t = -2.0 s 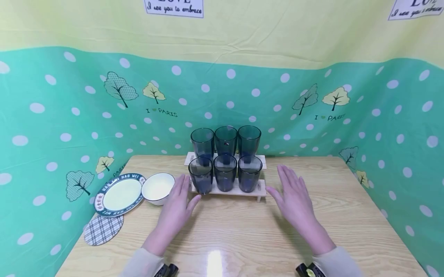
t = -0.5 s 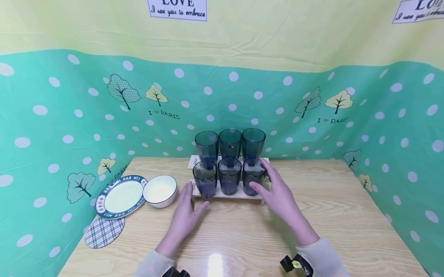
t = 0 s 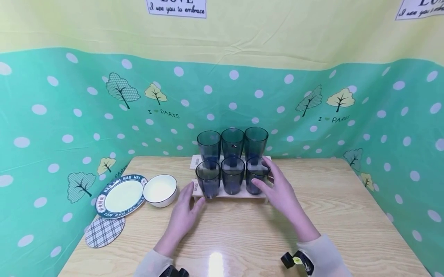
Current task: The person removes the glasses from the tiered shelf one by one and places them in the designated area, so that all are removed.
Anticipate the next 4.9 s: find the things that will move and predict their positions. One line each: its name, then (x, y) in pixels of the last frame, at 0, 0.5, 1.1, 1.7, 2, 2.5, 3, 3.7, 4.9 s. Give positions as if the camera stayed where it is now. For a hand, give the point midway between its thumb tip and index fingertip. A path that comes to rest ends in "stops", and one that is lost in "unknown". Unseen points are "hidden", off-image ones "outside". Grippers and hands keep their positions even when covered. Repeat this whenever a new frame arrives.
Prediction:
dark tinted drinking glass: (257, 176) (256, 177) (257, 177) (260, 177) (264, 176) (279, 172) (290, 168) (290, 166) (285, 167)
right hand: (257, 168) (256, 169) (255, 170) (258, 169) (263, 168) (279, 162) (291, 159) (292, 157) (287, 160)

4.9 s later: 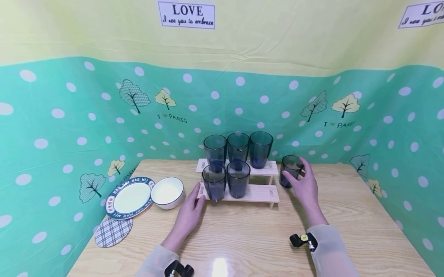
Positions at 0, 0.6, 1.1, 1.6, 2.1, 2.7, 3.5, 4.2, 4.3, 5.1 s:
right hand: (292, 164) (296, 162) (294, 153) (272, 158) (248, 171) (240, 176) (240, 177) (240, 178) (240, 178) (244, 181)

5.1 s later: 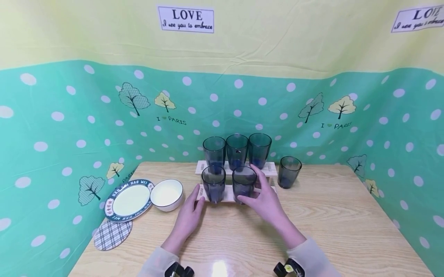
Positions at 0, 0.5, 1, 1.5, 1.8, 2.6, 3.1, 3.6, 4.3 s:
dark tinted drinking glass: (243, 185) (258, 186) (276, 185) (296, 183) (310, 180) (319, 174) (314, 173) stops
right hand: (243, 182) (257, 183) (276, 181) (298, 180) (313, 176) (322, 170) (317, 168) (313, 169) (313, 169)

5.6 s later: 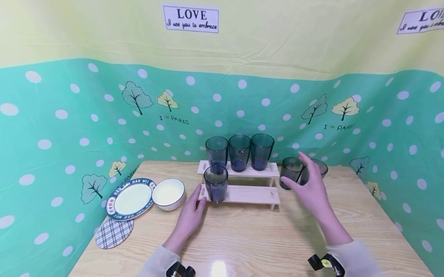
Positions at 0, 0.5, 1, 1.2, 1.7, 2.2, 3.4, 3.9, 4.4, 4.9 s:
dark tinted drinking glass: (216, 184) (216, 184) (216, 184) (216, 184) (216, 184) (216, 184) (218, 187) (228, 189) (247, 193) (273, 191)
right hand: (290, 165) (262, 171) (238, 176) (230, 176) (218, 177) (214, 180) (214, 183) (226, 187) (246, 191) (273, 189)

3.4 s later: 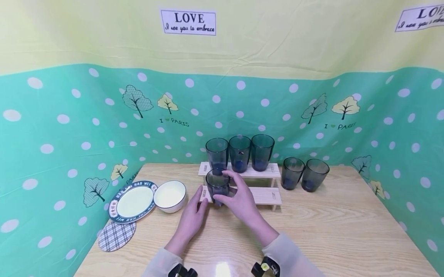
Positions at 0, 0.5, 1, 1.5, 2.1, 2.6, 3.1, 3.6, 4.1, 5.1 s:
dark tinted drinking glass: (219, 188) (229, 190) (248, 194) (274, 192) (307, 189) (329, 189) (343, 186) (342, 181) (339, 180) (337, 179)
right hand: (215, 184) (226, 188) (247, 192) (273, 189) (309, 183) (332, 182) (347, 179) (347, 174) (343, 174) (341, 174)

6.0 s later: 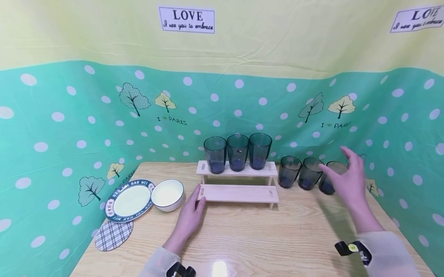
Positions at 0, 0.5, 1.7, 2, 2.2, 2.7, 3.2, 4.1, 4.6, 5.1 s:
dark tinted drinking glass: (259, 151) (259, 151) (260, 151) (259, 151) (259, 151) (261, 152) (268, 155) (285, 168) (291, 172) (293, 174)
right hand: (332, 155) (299, 148) (258, 143) (259, 142) (259, 143) (261, 144) (267, 148) (286, 160) (293, 164) (296, 166)

